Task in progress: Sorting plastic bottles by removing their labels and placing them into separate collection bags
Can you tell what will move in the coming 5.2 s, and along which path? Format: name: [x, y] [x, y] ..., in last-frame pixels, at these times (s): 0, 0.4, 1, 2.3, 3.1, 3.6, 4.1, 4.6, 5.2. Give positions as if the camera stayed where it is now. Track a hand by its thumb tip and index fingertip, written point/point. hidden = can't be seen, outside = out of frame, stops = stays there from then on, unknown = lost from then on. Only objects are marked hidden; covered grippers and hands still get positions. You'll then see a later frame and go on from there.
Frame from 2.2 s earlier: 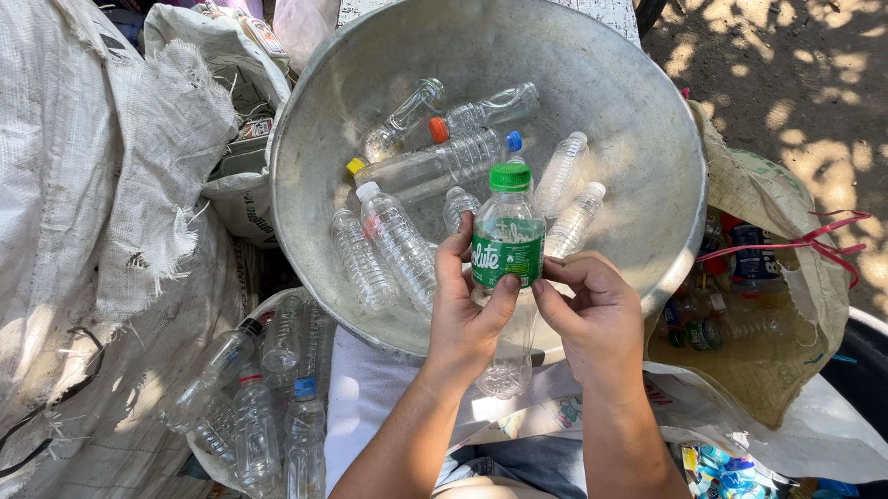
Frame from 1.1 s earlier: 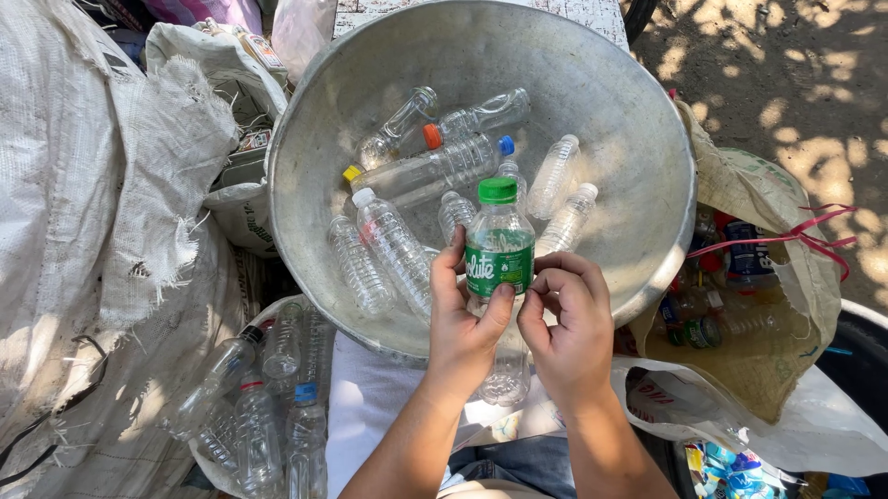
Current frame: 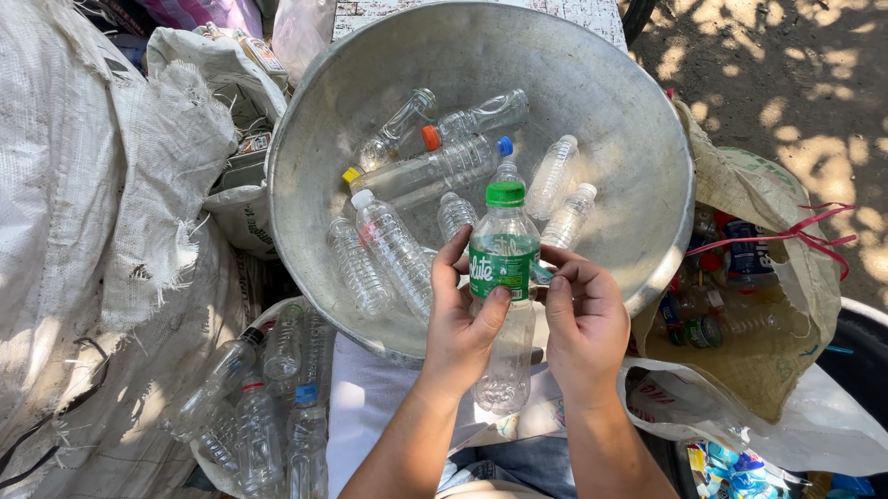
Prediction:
clear plastic bottle with green cap: [504, 294] [498, 300] [495, 297] [479, 320] [463, 318] [477, 319] [485, 316] [486, 295] [484, 296]
green Absolute bottle label: [504, 270] [512, 264] [495, 259] [557, 239] [554, 238] [535, 248] [528, 249] [544, 243] [543, 247]
left hand: [512, 290]/[468, 224] [484, 283]/[459, 228] [504, 290]/[461, 234] [439, 260]/[458, 247] [425, 262]/[438, 240] [445, 271]/[441, 240] [467, 277]/[447, 244] [483, 277]/[441, 244] [468, 274]/[444, 245]
right hand: [556, 277]/[554, 283] [578, 268]/[574, 265] [525, 267]/[534, 251] [610, 240]/[599, 233] [630, 243]/[609, 241] [555, 266]/[560, 223] [529, 266]/[572, 228] [542, 256]/[584, 222] [544, 256]/[575, 226]

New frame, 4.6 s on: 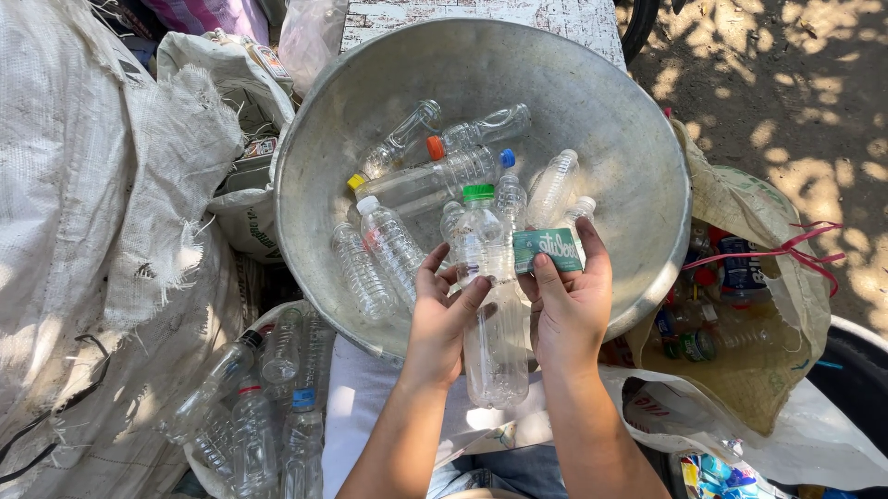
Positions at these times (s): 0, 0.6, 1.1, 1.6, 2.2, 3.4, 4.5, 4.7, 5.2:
clear plastic bottle with green cap: [490, 298] [488, 299] [488, 302] [489, 304] [490, 307] [467, 278] [438, 250] stops
green Absolute bottle label: [547, 249] [546, 254] [547, 255] [547, 256] [546, 256] [538, 254] [527, 286] [571, 290] [741, 366]
left hand: [488, 281]/[446, 248] [473, 277]/[449, 249] [469, 275]/[455, 252] [466, 275]/[458, 255] [463, 276]/[468, 259] [438, 253]/[424, 248] [528, 293]/[516, 252] [592, 305]/[572, 266] [850, 403]/[846, 355]
right hand: [544, 262]/[585, 230] [546, 262]/[577, 233] [550, 264]/[576, 236] [553, 264]/[577, 233] [554, 263]/[578, 232] [534, 269]/[548, 232] [530, 291]/[520, 261] [589, 314]/[580, 287] [812, 409]/[831, 388]

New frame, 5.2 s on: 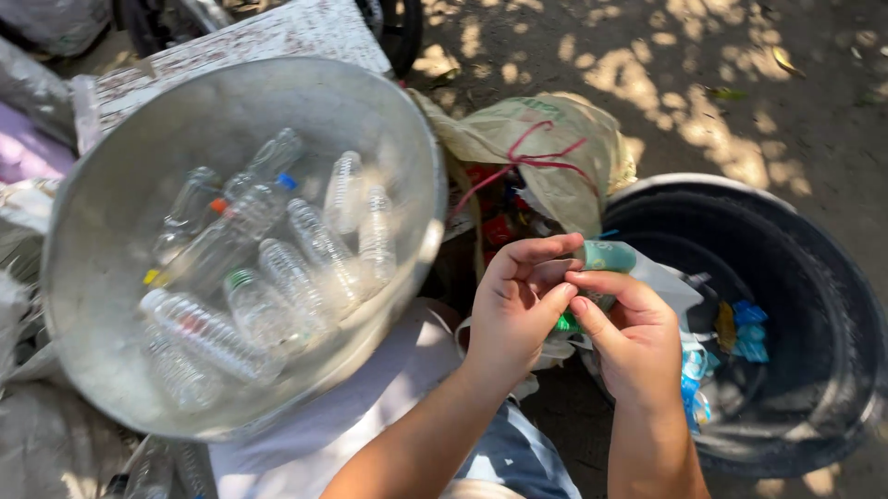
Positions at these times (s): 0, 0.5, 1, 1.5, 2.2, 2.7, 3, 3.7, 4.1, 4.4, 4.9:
green Absolute bottle label: [591, 274] [700, 275] [673, 327] [677, 328] [677, 328] hidden hidden hidden hidden hidden hidden
left hand: [580, 288]/[558, 249] [691, 298]/[708, 280] [687, 309]/[703, 303] [679, 339]/[681, 334] [509, 298]/[524, 289] [476, 280]/[491, 264] [492, 260]/[495, 232] [499, 232]/[490, 229] [502, 236]/[497, 234] [499, 247]/[496, 251] [499, 247]/[495, 245]
right hand: [569, 304]/[576, 278] [685, 311]/[692, 295] [694, 330]/[696, 319] [637, 339]/[638, 331] [583, 356]/[571, 342] [567, 304]/[557, 291] [523, 269]/[521, 242] [504, 233]/[526, 218] [497, 225]/[520, 217] [492, 221]/[512, 216] [496, 228]/[512, 224]

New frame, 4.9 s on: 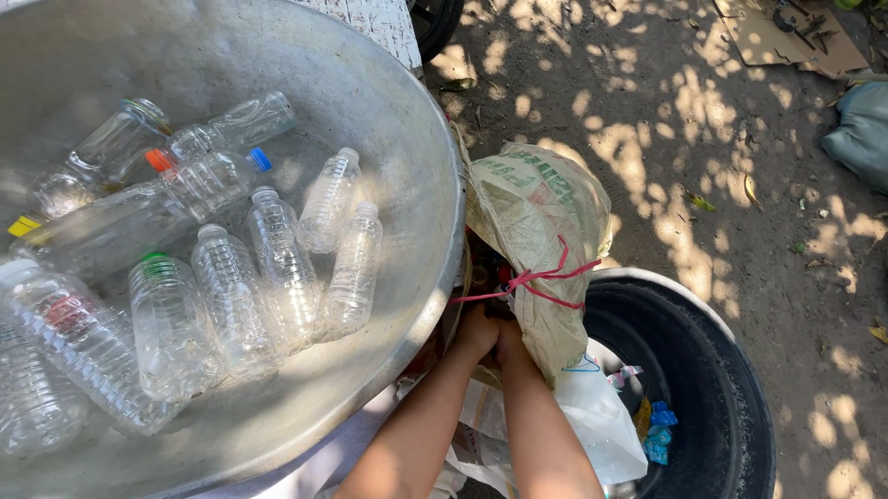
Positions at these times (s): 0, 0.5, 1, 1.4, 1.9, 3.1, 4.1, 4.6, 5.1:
white-capped bottle with blue label: hidden [498, 305] [521, 364] [474, 408] [298, 331] [256, 337] [265, 373] [259, 391] [269, 383]
left hand: [494, 316]/[487, 308] [493, 316]/[487, 294] [517, 350]/[523, 311] [455, 480]/[451, 350] [293, 382]/[265, 319] [216, 375]/[209, 343] [225, 413]/[226, 399] [254, 424]/[224, 374] [260, 416]/[248, 350]
right hand: [505, 303]/[519, 299] [497, 298]/[507, 296] [506, 351]/[526, 322] [542, 390]/[516, 337] [329, 352]/[325, 301] [260, 363]/[287, 290] [276, 421]/[323, 334] [277, 431]/[301, 347] [267, 429]/[303, 342]

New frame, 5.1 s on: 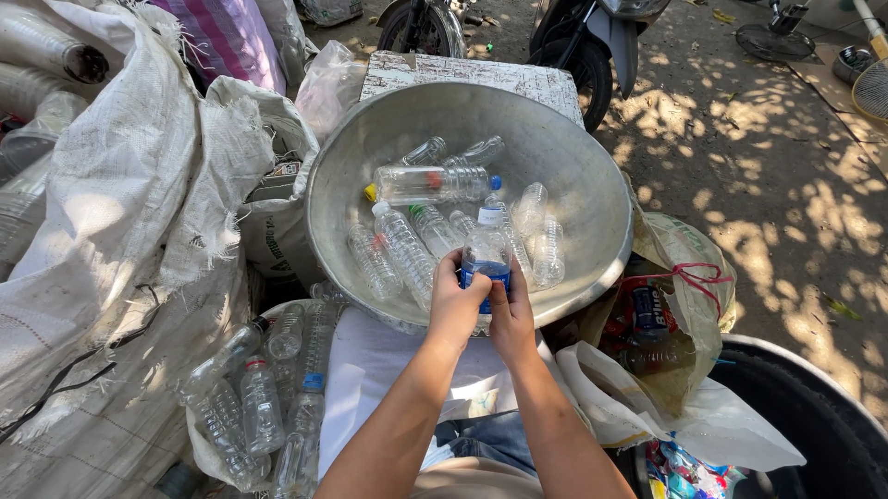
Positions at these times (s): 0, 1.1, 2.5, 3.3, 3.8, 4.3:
left hand: [485, 277]/[472, 253] [486, 277]/[471, 246] [469, 290]/[469, 247] [470, 294]/[468, 250] [488, 277]/[470, 248] [488, 274]/[468, 270]

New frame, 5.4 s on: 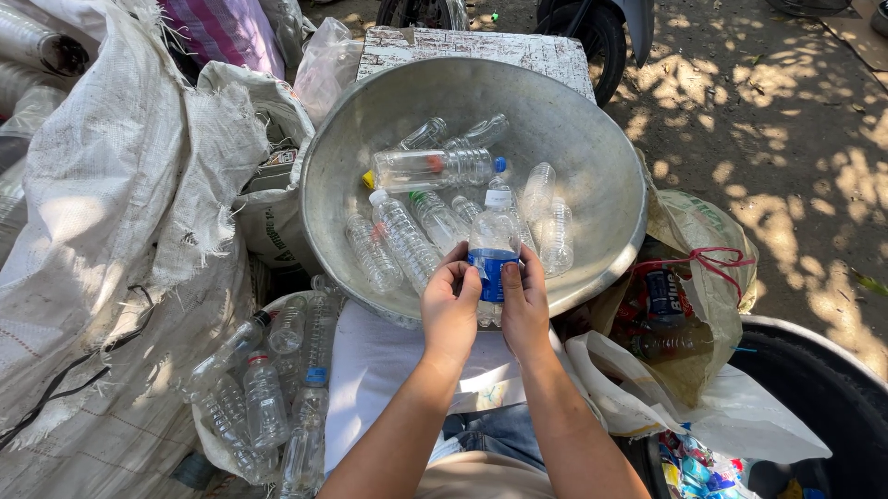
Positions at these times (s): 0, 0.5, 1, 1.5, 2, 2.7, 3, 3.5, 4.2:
white-capped bottle with blue label: [494, 258] [496, 258] [498, 258] [500, 257] [504, 257] [486, 239] [473, 227] stops
left hand: [476, 270]/[477, 276] [475, 271]/[477, 279] [473, 273]/[475, 280] [476, 276]/[476, 283] [470, 273]/[471, 277] [503, 271]/[451, 230] [475, 258]/[441, 223] [470, 259]/[446, 223] [463, 256]/[449, 220]
right hand: [512, 264]/[512, 241] [517, 262]/[514, 241] [520, 260]/[516, 242] [529, 257]/[522, 241] [537, 255]/[524, 244] [515, 242]/[509, 228] [491, 249]/[498, 224] stops

